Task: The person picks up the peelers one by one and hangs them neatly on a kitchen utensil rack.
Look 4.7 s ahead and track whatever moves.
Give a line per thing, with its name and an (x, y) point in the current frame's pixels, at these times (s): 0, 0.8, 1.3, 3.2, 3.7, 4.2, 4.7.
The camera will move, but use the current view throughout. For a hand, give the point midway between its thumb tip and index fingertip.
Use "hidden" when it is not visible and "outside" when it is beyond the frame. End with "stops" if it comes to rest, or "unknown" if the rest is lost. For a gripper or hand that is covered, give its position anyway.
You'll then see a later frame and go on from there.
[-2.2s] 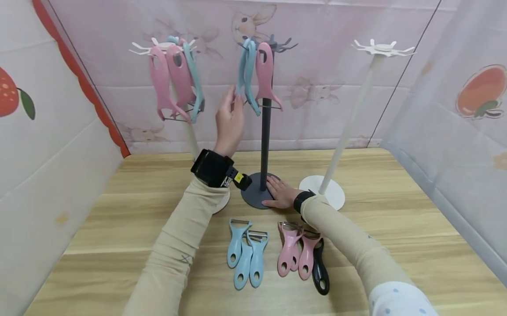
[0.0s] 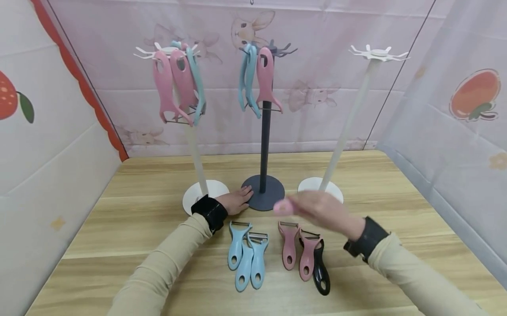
pink peeler: (285, 207) (287, 83) (280, 81) stops
pink peeler: (289, 245) (289, 245) (289, 245) (289, 248) (290, 203) (311, 122) (300, 80)
right hand: (285, 205) (281, 84) (278, 95) (283, 238) (286, 203) (307, 117) (297, 74)

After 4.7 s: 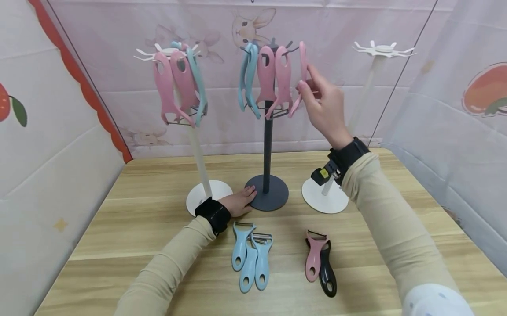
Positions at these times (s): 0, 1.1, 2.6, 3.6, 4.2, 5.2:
pink peeler: (303, 79) (291, 78) stops
light blue peeler: (241, 245) (241, 245) (241, 245) (240, 246) (271, 211) (330, 106)
right hand: (299, 72) (296, 104) (328, 195) (323, 195) stops

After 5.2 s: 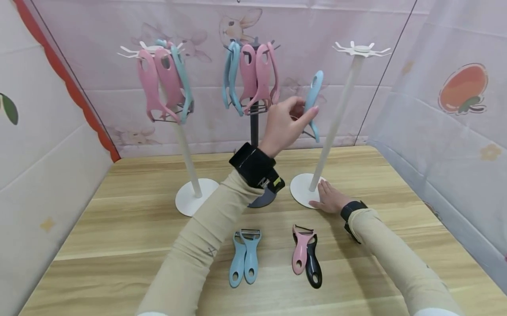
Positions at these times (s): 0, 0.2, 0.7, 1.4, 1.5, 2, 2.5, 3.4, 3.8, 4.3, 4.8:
light blue peeler: (312, 104) (318, 93) (332, 79) (341, 80) stops
light blue peeler: (251, 256) (251, 256) (251, 256) (251, 256) (251, 256) (251, 256) (251, 256) (254, 255) (269, 243) (293, 176) (304, 110)
left hand: (310, 108) (317, 98) (330, 84) (329, 91) (325, 99) (303, 167) (272, 219) (252, 245) (263, 235) (289, 179) (301, 116)

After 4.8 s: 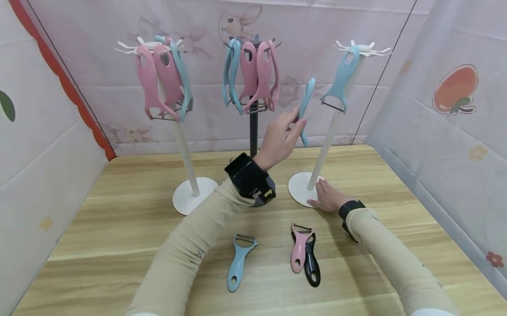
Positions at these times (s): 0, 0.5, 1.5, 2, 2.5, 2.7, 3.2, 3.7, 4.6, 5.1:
light blue peeler: (304, 109) (314, 79) (330, 74) stops
light blue peeler: (239, 262) (239, 262) (239, 262) (239, 262) (239, 262) (239, 262) (238, 264) (253, 255) (293, 135) (304, 98)
left hand: (301, 115) (312, 90) (313, 88) (309, 147) (289, 207) (268, 225) (238, 254) (251, 245) (289, 139) (299, 103)

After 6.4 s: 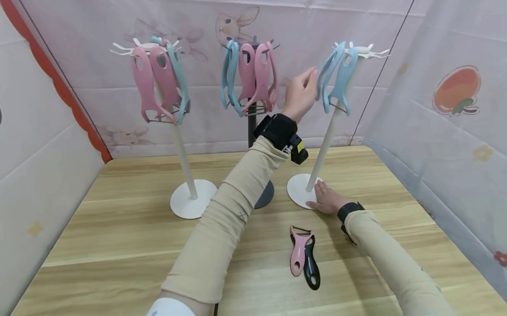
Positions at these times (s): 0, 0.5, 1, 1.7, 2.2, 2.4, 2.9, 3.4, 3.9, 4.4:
pink peeler: (299, 251) (299, 251) (299, 251) (299, 251) (297, 256) (297, 257) (296, 252) (297, 243) (338, 153) (372, 82)
left hand: (312, 70) (293, 120) (296, 163) (299, 194) unknown
right hand: (307, 192) (307, 192) (313, 198) (296, 231) (291, 248) (293, 250) (293, 248) (295, 237) (334, 150) (366, 82)

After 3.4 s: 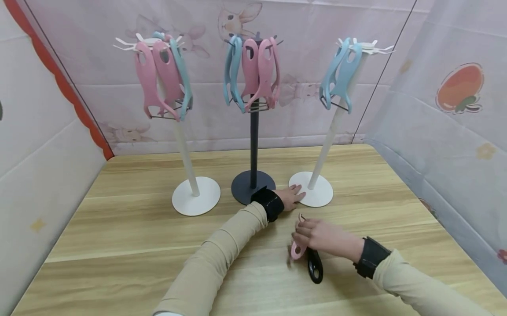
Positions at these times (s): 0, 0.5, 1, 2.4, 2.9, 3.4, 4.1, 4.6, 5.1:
pink peeler: (299, 241) (341, 151) (376, 79) (363, 79) stops
black peeler: (314, 261) (314, 261) (314, 261) (314, 261) (310, 257) (310, 244) (354, 156) (388, 85) (374, 82)
right hand: (297, 235) (337, 147) (370, 78) (308, 229) (303, 246) (308, 234) (348, 156) (383, 82) (368, 79)

